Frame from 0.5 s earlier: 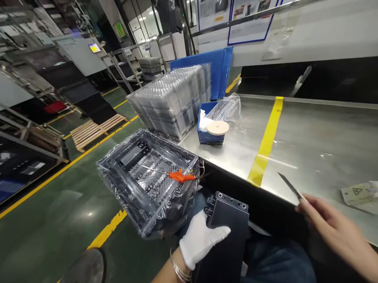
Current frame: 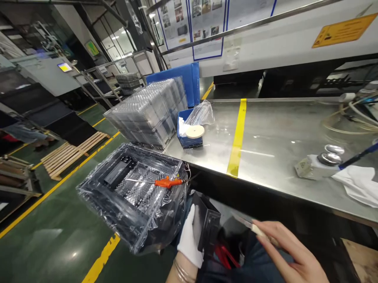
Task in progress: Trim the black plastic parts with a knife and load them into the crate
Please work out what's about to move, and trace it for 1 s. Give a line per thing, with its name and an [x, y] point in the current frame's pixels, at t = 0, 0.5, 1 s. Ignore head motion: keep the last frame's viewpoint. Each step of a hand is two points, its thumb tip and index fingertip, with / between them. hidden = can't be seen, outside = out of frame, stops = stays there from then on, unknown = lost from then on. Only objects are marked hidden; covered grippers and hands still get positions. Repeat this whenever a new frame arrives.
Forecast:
black plastic housing: [205, 226] [198, 228] [196, 229]
slim metal trimming knife: [255, 229] [256, 222] outside
left hand: [197, 203]/[211, 207] [188, 202]/[207, 202] [182, 208]/[195, 203]
right hand: [260, 240]/[250, 226] [261, 235]/[252, 222] outside

